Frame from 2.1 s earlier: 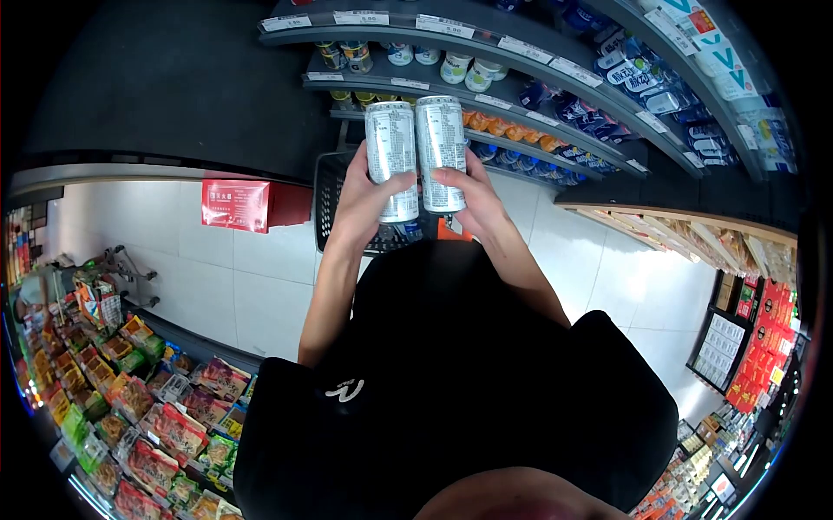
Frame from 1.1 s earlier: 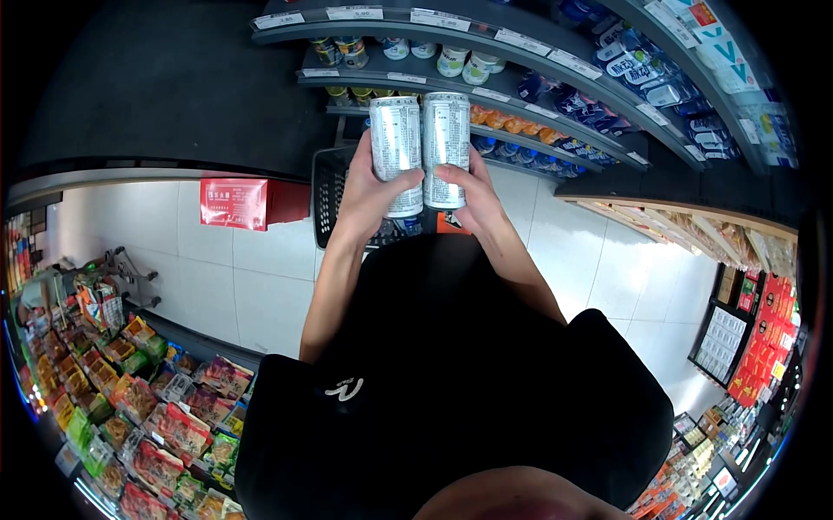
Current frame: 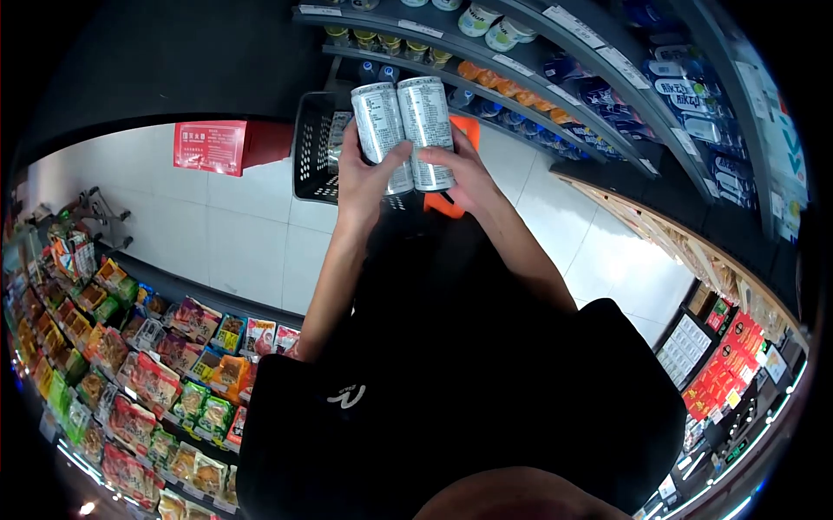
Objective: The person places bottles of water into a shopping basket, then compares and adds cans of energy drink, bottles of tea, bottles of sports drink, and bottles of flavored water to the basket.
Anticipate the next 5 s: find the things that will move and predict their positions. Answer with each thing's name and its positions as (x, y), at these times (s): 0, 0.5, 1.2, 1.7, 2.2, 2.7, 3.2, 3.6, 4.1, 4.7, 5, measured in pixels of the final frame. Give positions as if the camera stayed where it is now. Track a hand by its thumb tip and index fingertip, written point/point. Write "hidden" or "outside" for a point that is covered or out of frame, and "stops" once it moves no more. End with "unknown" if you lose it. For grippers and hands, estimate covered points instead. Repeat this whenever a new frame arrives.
silver drink can: (383, 136) (360, 167) (360, 157) (352, 165) (352, 165) (352, 165) (352, 165) (352, 165) hidden hidden hidden
silver drink can: (427, 133) (380, 143) (369, 148) (365, 163) (365, 163) (365, 163) (365, 163) (365, 163) hidden hidden hidden
black Monster energy can: hidden hidden hidden hidden outside outside outside (290, 83) (329, 143) (339, 144) (350, 145)
black Monster energy can: hidden hidden hidden hidden outside outside outside (425, 51) (417, 124) (409, 133) (418, 134)
left hand: (408, 144)/(384, 118) (361, 163)/(371, 161) (380, 168)/(372, 172) (400, 210)/(400, 205) (378, 179)/(374, 164) outside outside (262, 69)/(307, 53) (306, 128)/(355, 124) (348, 131)/(340, 102) (387, 149)/(352, 98)
right hand: (419, 153)/(422, 117) (383, 142)/(383, 145) (380, 170)/(394, 154) (394, 207)/(396, 209) (378, 180)/(375, 168) outside outside (420, 69)/(431, 24) (424, 110)/(407, 100) (386, 160)/(409, 92) (389, 161)/(421, 84)

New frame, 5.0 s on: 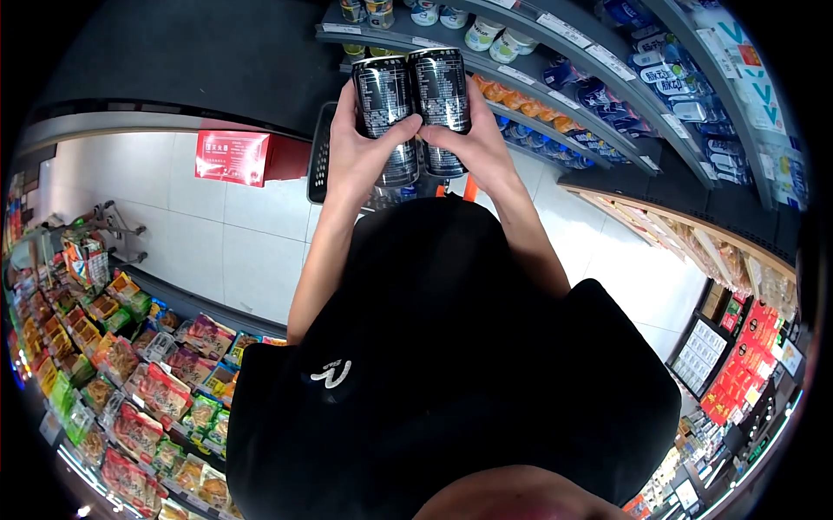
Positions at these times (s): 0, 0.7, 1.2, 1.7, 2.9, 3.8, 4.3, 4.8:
left hand: (421, 119)/(388, 83) (429, 115)/(380, 75) (424, 121)/(379, 78) (410, 126)/(367, 88) (414, 122)/(375, 88) stops

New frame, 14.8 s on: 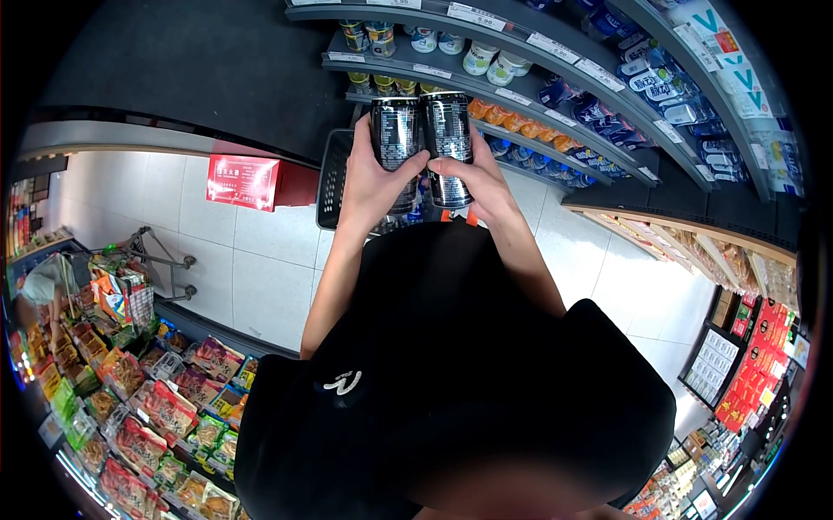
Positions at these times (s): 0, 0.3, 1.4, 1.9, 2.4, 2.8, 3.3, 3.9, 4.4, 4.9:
black Monster energy can: (396, 153) (396, 155) (394, 150) (397, 148) (395, 148) (393, 148) (397, 148) (391, 149) (386, 150) (381, 185)
black Monster energy can: (448, 150) (448, 151) (453, 150) (452, 148) (452, 150) (447, 150) (446, 150) (443, 149) (435, 148) (405, 177)

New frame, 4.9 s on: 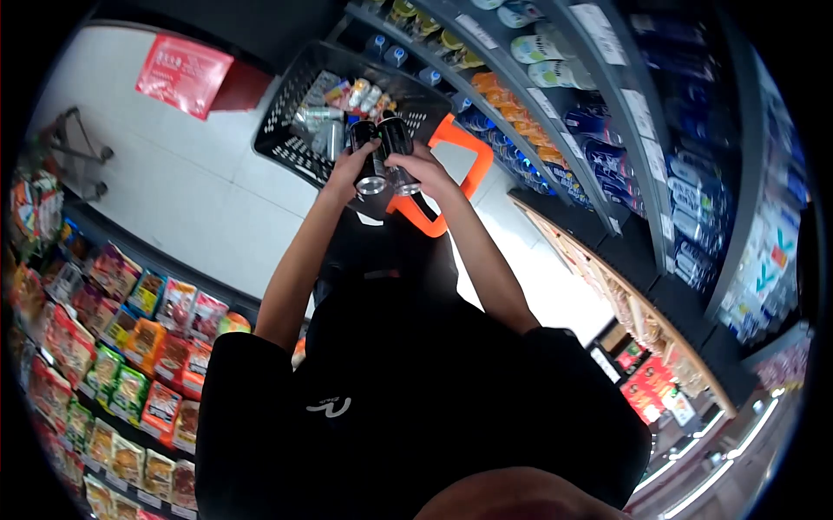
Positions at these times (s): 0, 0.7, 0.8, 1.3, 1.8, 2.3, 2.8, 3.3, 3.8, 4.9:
black Monster energy can: (366, 156) (340, 138) (341, 142) (341, 142) (341, 142) (341, 142) (341, 142) (341, 142) (341, 142) hidden
black Monster energy can: (398, 155) (358, 141) (356, 148) (356, 148) (356, 148) (356, 148) (356, 148) (356, 148) (356, 148) hidden
amber tea bottle with red label: hidden hidden hidden hidden hidden hidden outside (381, 148) (269, 91) (403, 159)
amber tea bottle with red label: hidden hidden hidden hidden hidden hidden (595, 17) (456, 160) (503, 144) (458, 161)
left hand: (378, 141)/(374, 142) (348, 166)/(345, 158) (351, 175)/(350, 172) (332, 208)/(335, 200) outside unknown
right hand: (388, 160)/(386, 146) (351, 164)/(367, 158) (349, 178)/(357, 169) (356, 198)/(359, 191) outside unknown

